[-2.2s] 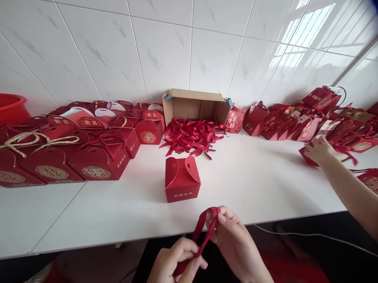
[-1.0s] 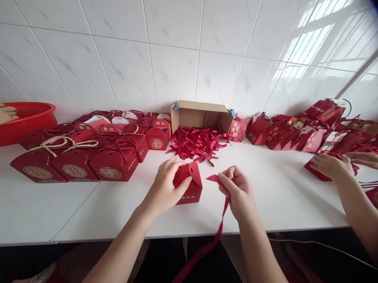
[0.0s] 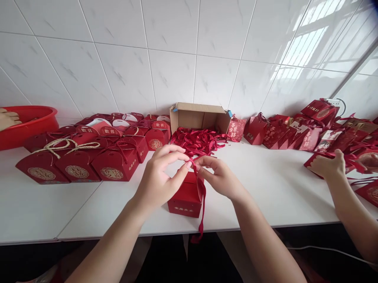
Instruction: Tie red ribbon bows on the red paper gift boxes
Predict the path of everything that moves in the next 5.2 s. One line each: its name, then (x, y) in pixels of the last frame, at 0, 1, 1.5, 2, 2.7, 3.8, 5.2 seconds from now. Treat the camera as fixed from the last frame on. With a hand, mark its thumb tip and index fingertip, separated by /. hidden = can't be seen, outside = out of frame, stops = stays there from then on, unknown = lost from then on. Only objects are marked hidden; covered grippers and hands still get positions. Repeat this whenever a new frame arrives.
red paper gift box: (186, 197) (184, 198) (185, 200) (184, 196) (190, 190) (187, 203) (188, 207)
red satin ribbon: (201, 193) (188, 200) (189, 201) (184, 183) (184, 181) (188, 191) (189, 188)
left hand: (187, 165)/(190, 164) (165, 180)/(161, 175) (167, 185)/(165, 174) (128, 194)/(123, 188) (149, 203)/(147, 231) (168, 209)/(173, 197) (132, 181)/(138, 192)
right hand: (197, 166)/(194, 172) (181, 179)/(182, 186) (181, 182)/(185, 190) (212, 179)/(206, 181) (217, 212)/(206, 205) (209, 207)/(206, 196) (246, 178)/(246, 178)

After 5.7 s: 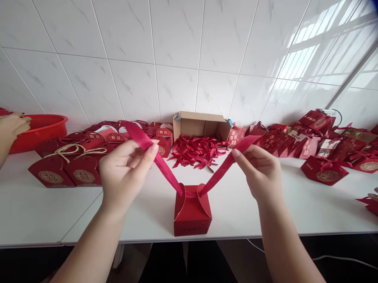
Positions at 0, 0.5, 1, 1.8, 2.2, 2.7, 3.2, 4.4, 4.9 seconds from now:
red satin ribbon: (193, 194) (193, 186) (193, 190) (196, 149) (199, 156) (193, 161) (191, 198) (192, 201) (204, 193)
left hand: (156, 147)/(157, 142) (170, 131)/(172, 130) (168, 127)/(168, 126) (202, 141)/(185, 110) (197, 158)/(193, 129) (186, 147)/(194, 139) (134, 192)/(137, 189) (180, 192)/(163, 205) (188, 197)/(179, 187)
right hand: (233, 153)/(234, 158) (221, 135)/(217, 138) (221, 141)/(217, 146) (202, 146)/(195, 150) (207, 149)/(206, 164) (205, 161)/(194, 160) (246, 201)/(255, 214) (208, 198)/(214, 209) (215, 194)/(207, 196)

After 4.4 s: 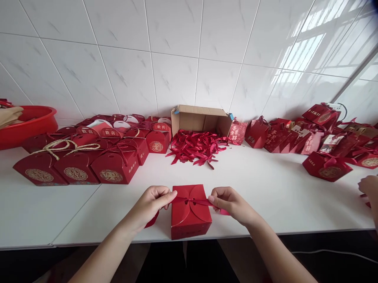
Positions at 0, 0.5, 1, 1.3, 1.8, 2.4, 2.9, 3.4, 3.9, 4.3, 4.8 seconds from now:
red paper gift box: (191, 212) (192, 213) (192, 215) (190, 213) (191, 215) (185, 215) (186, 217) (186, 217) (183, 217) (182, 217) (180, 222)
red satin ribbon: (191, 200) (205, 194) (194, 189) (190, 191) (187, 195) (192, 179) (188, 188) (187, 193) (187, 192) (189, 196) (191, 209)
left hand: (178, 192)/(160, 205) (188, 198)/(177, 187) (186, 186)/(175, 175) (177, 193)/(169, 194) (173, 194)/(164, 209) (187, 167)/(193, 178) (181, 192)/(183, 195) (182, 194)/(182, 197) (182, 191)/(182, 190) (181, 195)/(184, 199) (179, 195)/(184, 202)
right hand: (209, 198)/(215, 209) (216, 195)/(208, 196) (196, 193)/(189, 190) (195, 193)/(189, 197) (192, 195)/(191, 197) (186, 193)/(190, 208) (191, 190)/(199, 185) (189, 199)/(185, 197) (187, 194)/(185, 205) (191, 193)/(186, 201) (193, 205)/(193, 200)

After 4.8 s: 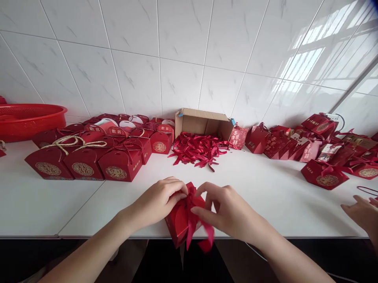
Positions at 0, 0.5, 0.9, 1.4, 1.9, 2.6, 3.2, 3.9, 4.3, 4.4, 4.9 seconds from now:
red paper gift box: (183, 218) (184, 217) (182, 215) (182, 215) (182, 215) (183, 216) (185, 217) (188, 215) (187, 213) (189, 213) (192, 214)
left hand: (182, 192)/(187, 199) (180, 192)/(183, 200) (177, 187)/(182, 192) (181, 197)/(181, 195) (184, 197)/(180, 199) (190, 194)/(173, 195) (191, 201)/(180, 202) (193, 194)/(189, 200) (193, 198)/(172, 198) (193, 199)/(177, 201) (198, 197)/(188, 204)
right hand: (196, 202)/(196, 198) (193, 192)/(187, 193) (195, 204)/(181, 209) (193, 205)/(181, 210) (193, 205)/(180, 211) (195, 199)/(184, 211) (205, 187)/(211, 184) (201, 187)/(206, 198) (204, 186)/(208, 198) (205, 187)/(208, 198) (211, 188)/(208, 198)

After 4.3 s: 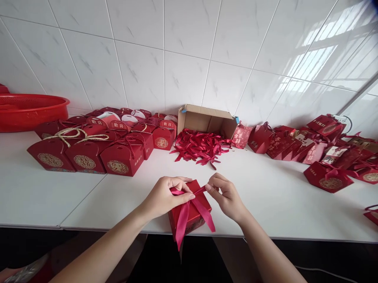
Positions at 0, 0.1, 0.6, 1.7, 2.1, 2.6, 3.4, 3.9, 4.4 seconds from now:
red paper gift box: (188, 211) (190, 209) (198, 208) (206, 215) (206, 215) (205, 217) (203, 215) (201, 214) (197, 214)
red satin ribbon: (190, 200) (192, 199) (198, 197) (205, 203) (205, 203) (206, 205) (205, 205) (204, 205) (200, 205)
left hand: (194, 195)/(174, 195) (195, 197)/(178, 198) (200, 194)/(190, 201) (198, 194)/(189, 199) (192, 201)/(192, 202) (202, 203)/(201, 203) (204, 207)/(198, 205) (205, 206)/(200, 206) (202, 206)/(198, 195)
right hand: (206, 184)/(209, 196) (207, 185)/(209, 196) (213, 186)/(209, 196) (215, 199)/(211, 190) (213, 197)/(211, 193) (211, 193)/(213, 192) (216, 194)/(214, 194) (218, 193)/(216, 195) (212, 207)/(209, 197)

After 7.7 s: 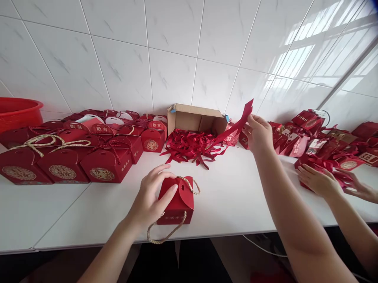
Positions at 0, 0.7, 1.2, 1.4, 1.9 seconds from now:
red satin ribbon: (232, 131) (269, 100) (249, 164) (237, 203) (232, 204)
left hand: (172, 187)/(175, 183) (183, 189)/(184, 178) (174, 188)/(182, 182) (182, 190)/(187, 182) (182, 184)/(186, 188)
right hand: (247, 115)/(245, 118) (298, 49)/(300, 49) unknown

